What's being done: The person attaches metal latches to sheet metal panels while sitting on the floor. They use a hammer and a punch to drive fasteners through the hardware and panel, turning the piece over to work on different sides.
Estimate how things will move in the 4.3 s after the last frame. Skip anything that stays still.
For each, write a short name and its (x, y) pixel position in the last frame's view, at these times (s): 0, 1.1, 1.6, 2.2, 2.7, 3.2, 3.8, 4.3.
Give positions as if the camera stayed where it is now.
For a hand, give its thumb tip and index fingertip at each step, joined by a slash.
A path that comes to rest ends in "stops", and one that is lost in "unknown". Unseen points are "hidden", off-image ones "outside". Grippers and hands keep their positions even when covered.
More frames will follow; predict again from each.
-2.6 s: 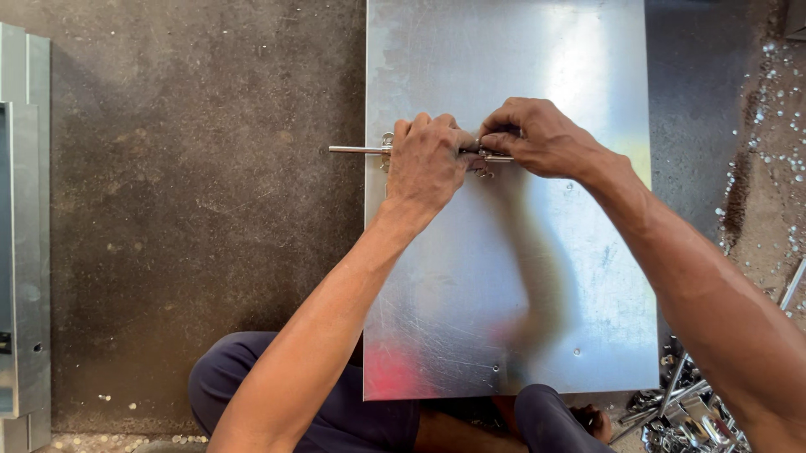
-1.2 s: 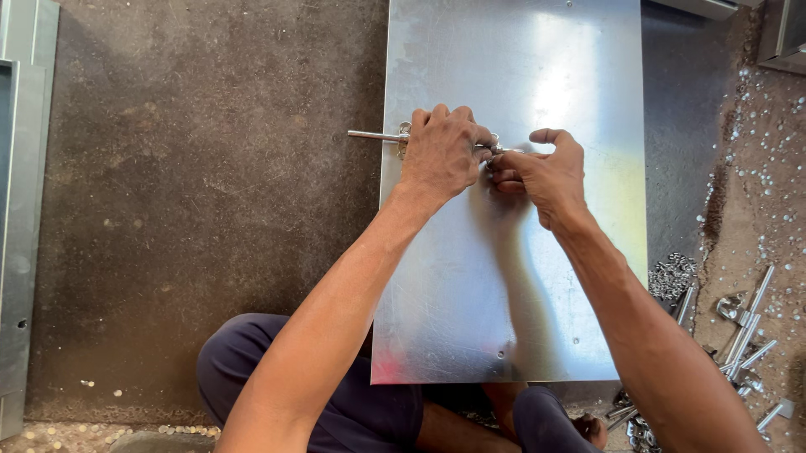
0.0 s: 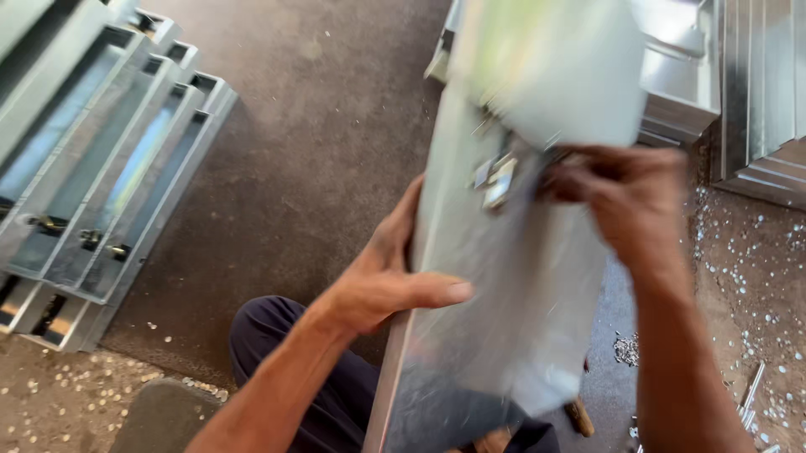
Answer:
sheet metal panel: (510, 214) (506, 248) (500, 192) (508, 180) (485, 244) (482, 246) (482, 244) (486, 235)
metal sliding bolt latch: (500, 170) (540, 385) (528, 300) (520, 276) (491, 380) (490, 375) (492, 367) (495, 359)
wooden-handled hammer: (578, 414) (578, 414) (578, 414) (578, 414) (576, 403) (599, 417) (547, 304) (613, 331)
left hand: (461, 299)/(455, 168) (485, 306)/(498, 304) (475, 224)/(501, 221) (469, 198)/(488, 197) (449, 297)/(465, 294) (444, 296)/(461, 292) (450, 288)/(467, 284) (449, 289)/(466, 286)
right hand: (568, 166)/(566, 145) (566, 316)/(525, 296) (494, 322)/(524, 279) (480, 266)/(511, 252) (574, 417)/(592, 404) outside (561, 361)/(551, 383) (569, 369)/(563, 384)

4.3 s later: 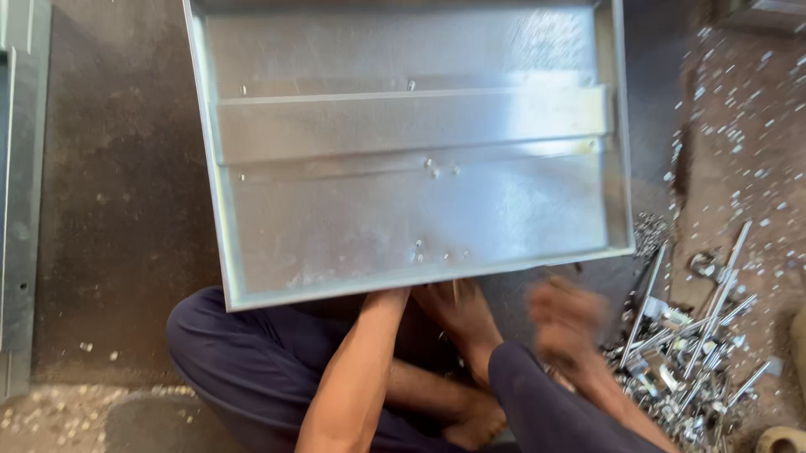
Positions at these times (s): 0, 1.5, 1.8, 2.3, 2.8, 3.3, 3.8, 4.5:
sheet metal panel: (416, 138) (467, 134) (448, 145) (485, 140) (485, 140) (485, 140) (560, 148) hidden
metal sliding bolt latch: (455, 289) (494, 290) (483, 284) (489, 292) (489, 292) (489, 292) (593, 247) outside
wooden-handled hammer: (592, 239) (636, 207) (552, 194) (543, 204) (512, 223) (560, 309) (514, 248) (514, 248)
left hand: (394, 211)/(415, 202) (432, 249)/(457, 237) (443, 277)/(478, 200) (431, 275)/(478, 208) (433, 280)/(483, 208) (442, 252)/(488, 194) (442, 201)/(522, 135) outside
right hand: (542, 286)/(537, 299) (587, 264)/(607, 260) (570, 265)/(556, 272) (536, 266)/(534, 291) (550, 287)/(544, 315) (582, 354)/(587, 350) (707, 179)/(757, 148) outside

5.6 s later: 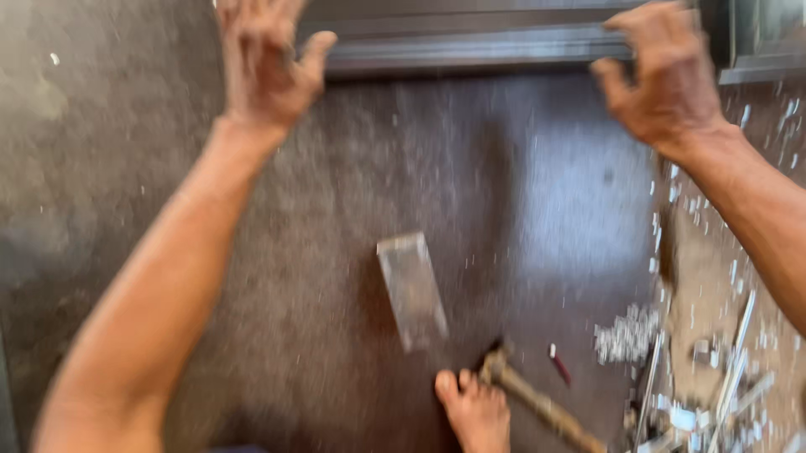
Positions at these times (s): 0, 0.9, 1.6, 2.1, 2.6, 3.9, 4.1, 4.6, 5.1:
sheet metal panel: (466, 19) hidden hidden outside outside hidden hidden hidden hidden
sheet metal panel: hidden hidden hidden hidden hidden outside outside (524, 408) (528, 352)
wooden-handled hammer: (542, 403) (542, 403) (580, 385) outside stops
rectangular steel block: (412, 291) (412, 291) (412, 291) (437, 195) (520, 346) outside outside outside outside
left hand: (325, 44)/(316, 9) (443, 445)/(437, 421) (443, 450)/(446, 433) (490, 234)/(406, 174) (506, 380)/(550, 334) outside outside/(391, 450) (328, 403)/(340, 391) (363, 354)/(369, 351)
right hand: (600, 69)/(609, 41) outside (605, 399)/(624, 373) (799, 391)/outside unknown

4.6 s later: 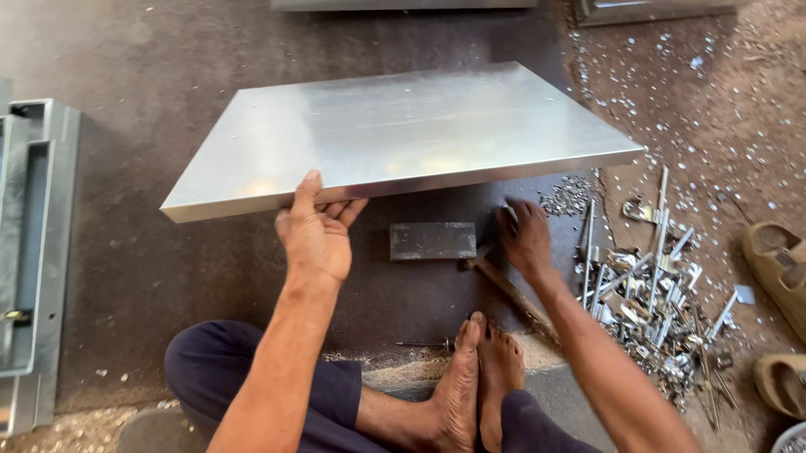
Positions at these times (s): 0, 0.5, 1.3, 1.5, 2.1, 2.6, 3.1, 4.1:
sheet metal panel: (397, 132) (404, 123) (415, 184) (424, 176) (485, 159) stops
wooden-handled hammer: (514, 298) (514, 298) (514, 298) (514, 298) (514, 298) (514, 298) (610, 346) (589, 373)
left hand: (314, 177)/(321, 183) (337, 183)/(341, 188) (378, 272)/(372, 267) (378, 273)/(373, 268) (607, 330)/(615, 316) (602, 312)/(603, 306) (551, 288)/(552, 284) (581, 316)/(574, 304)
right hand: (497, 218)/(498, 205) (425, 260)/(437, 205) (550, 251)/(565, 259) (551, 255)/(556, 261) (640, 361)/(650, 342) (617, 367)/(620, 357) (600, 389)/(598, 379) (596, 406)/(600, 394)

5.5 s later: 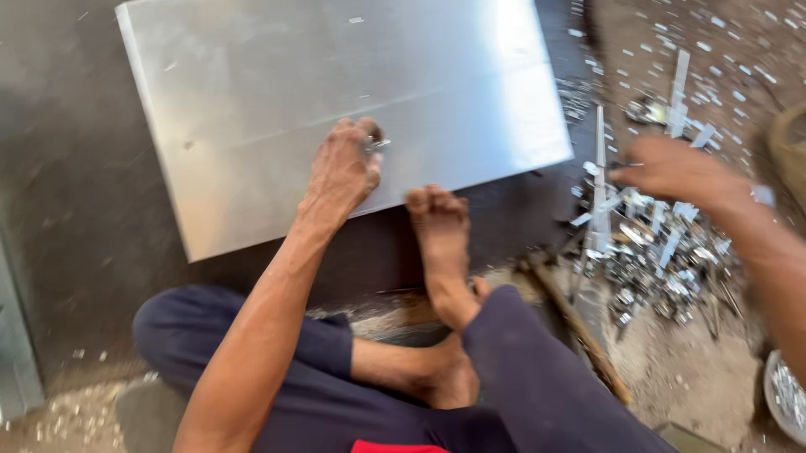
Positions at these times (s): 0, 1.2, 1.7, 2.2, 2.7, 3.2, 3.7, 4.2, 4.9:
metal sliding bolt latch: hidden (451, 135) (402, 220) (458, 141) (548, 75) (410, 111) (385, 175) (378, 174) (386, 174)
small metal latch bracket: (375, 143) (393, 173) (421, 251) (442, 175) (506, 120) (394, 132) (399, 202) (399, 196) (395, 196)
small metal latch bracket: hidden (357, 141) (373, 130) (459, 113) (550, 37) (436, 90) (383, 156) (378, 153) (378, 118)
left hand: (377, 150)/(374, 131) (378, 161)/(378, 148) (359, 133)/(373, 130) (396, 178)/(395, 180) (578, 268)/(583, 267) (415, 179)/(420, 172) (365, 216)/(356, 194) (374, 202)/(371, 191) (373, 113)/(350, 105)
right hand: (615, 179)/(633, 167) (466, 165)/(456, 175) (427, 208)/(438, 229) (488, 141)/(481, 169) (595, 72)/(566, 108) (442, 140)/(423, 131) (417, 174)/(407, 168) (410, 189)/(392, 160) (427, 184)/(405, 164)

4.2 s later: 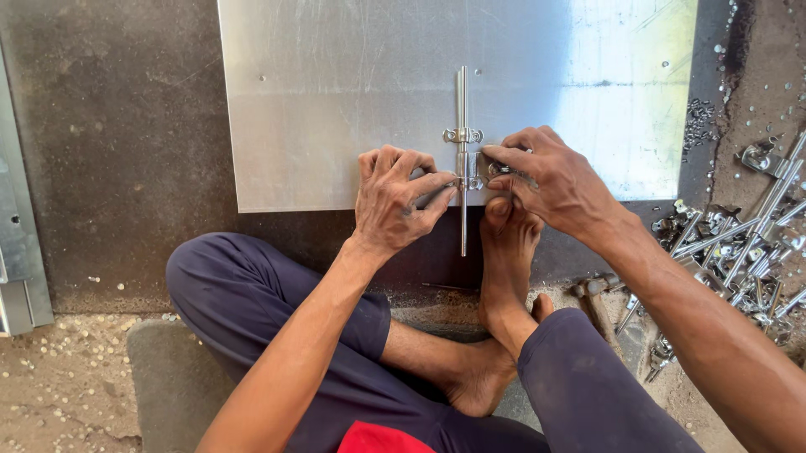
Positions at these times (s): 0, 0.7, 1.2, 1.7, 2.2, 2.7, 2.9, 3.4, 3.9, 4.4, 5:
red pencil: hidden hidden hidden (583, 223) (484, 189) (487, 187) (463, 187) (519, 113) (482, 85) (461, 86) (496, 81)
small metal latch bracket: (462, 135) (471, 92) (458, 87) stops
left hand: (450, 192)/(451, 180) (474, 88)/(451, 71) (461, 164)/(452, 51) (459, 176)/(460, 68) (458, 176)/(456, 66) (459, 175)/(456, 67) (459, 174)/(456, 68) (459, 174)/(459, 66) (458, 173)/(459, 72) (456, 175)/(456, 71) (456, 173)/(461, 78)
right hand: (493, 188)/(482, 150) (509, 186)/(493, 157) (614, 208)/(626, 200) (561, 230)/(569, 214) (478, 194)/(478, 180) (475, 191)/(475, 179) (459, 194)/(457, 181) (492, 117)/(493, 114) (478, 86)/(478, 83) (458, 90)/(456, 84) (492, 83)/(490, 79)

